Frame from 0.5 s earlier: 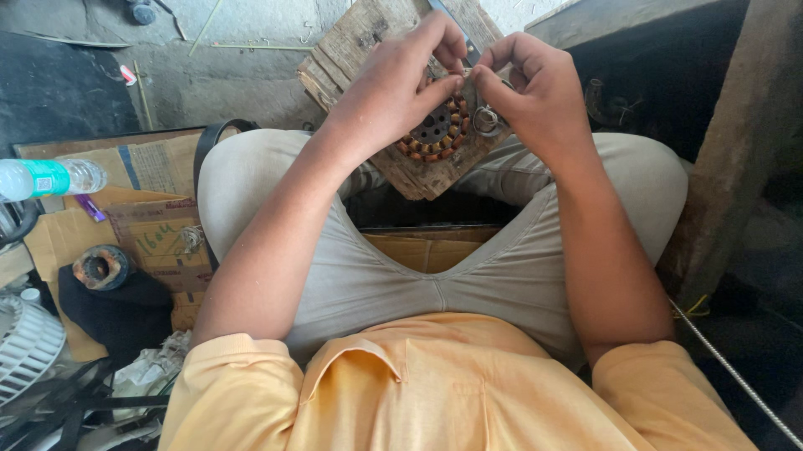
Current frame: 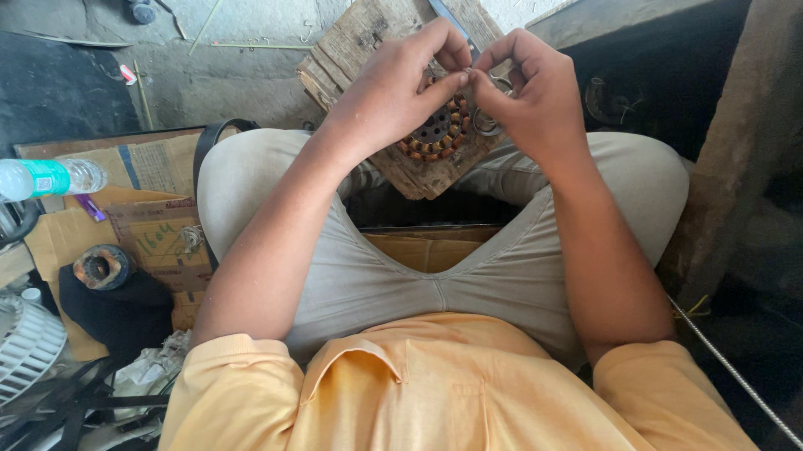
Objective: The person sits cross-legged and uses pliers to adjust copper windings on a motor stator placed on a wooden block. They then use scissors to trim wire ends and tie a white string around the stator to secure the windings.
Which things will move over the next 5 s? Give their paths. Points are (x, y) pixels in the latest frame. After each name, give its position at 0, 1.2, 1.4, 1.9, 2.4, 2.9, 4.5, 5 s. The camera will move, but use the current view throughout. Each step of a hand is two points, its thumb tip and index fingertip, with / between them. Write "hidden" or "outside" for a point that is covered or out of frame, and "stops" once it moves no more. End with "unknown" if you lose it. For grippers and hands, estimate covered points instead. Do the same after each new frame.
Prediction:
white string: (469, 73) (479, 60) (476, 58) (471, 71) (490, 73) (470, 113) (315, 88) (616, 38)
left hand: (467, 81)/(458, 60) (470, 62)/(470, 60) (466, 51)/(465, 50) (453, 34)/(448, 34) (457, 51)/(447, 44) (437, 93)/(447, 88) outside/(256, 4) unknown
right hand: (472, 76)/(483, 73) (478, 57)/(492, 57) (478, 58)/(491, 54) (476, 85)/(487, 81) (501, 79)/(513, 71) (498, 99)/(493, 71) outside outside

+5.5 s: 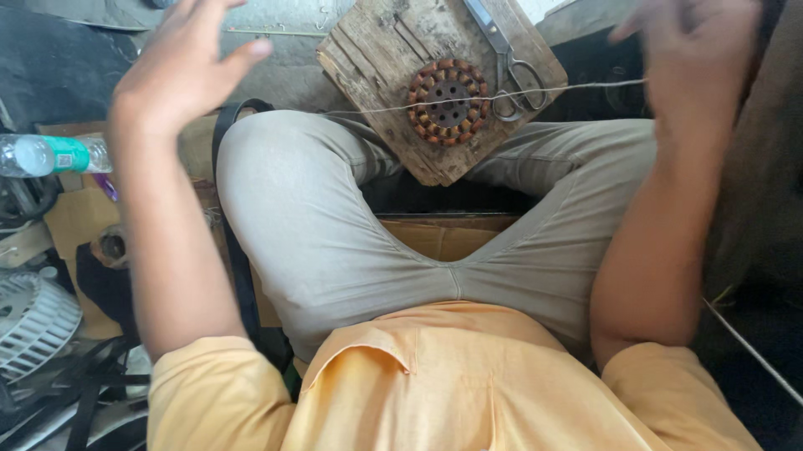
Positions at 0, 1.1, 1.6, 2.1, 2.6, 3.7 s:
white string: hidden (467, 177) (461, 163) (469, 157) hidden hidden
left hand: (265, 54)/(235, 11) (424, 138)/(423, 142) (453, 136)/(446, 126) (460, 122)/(461, 116) (436, 119)/(438, 110) (436, 115)/(439, 115)

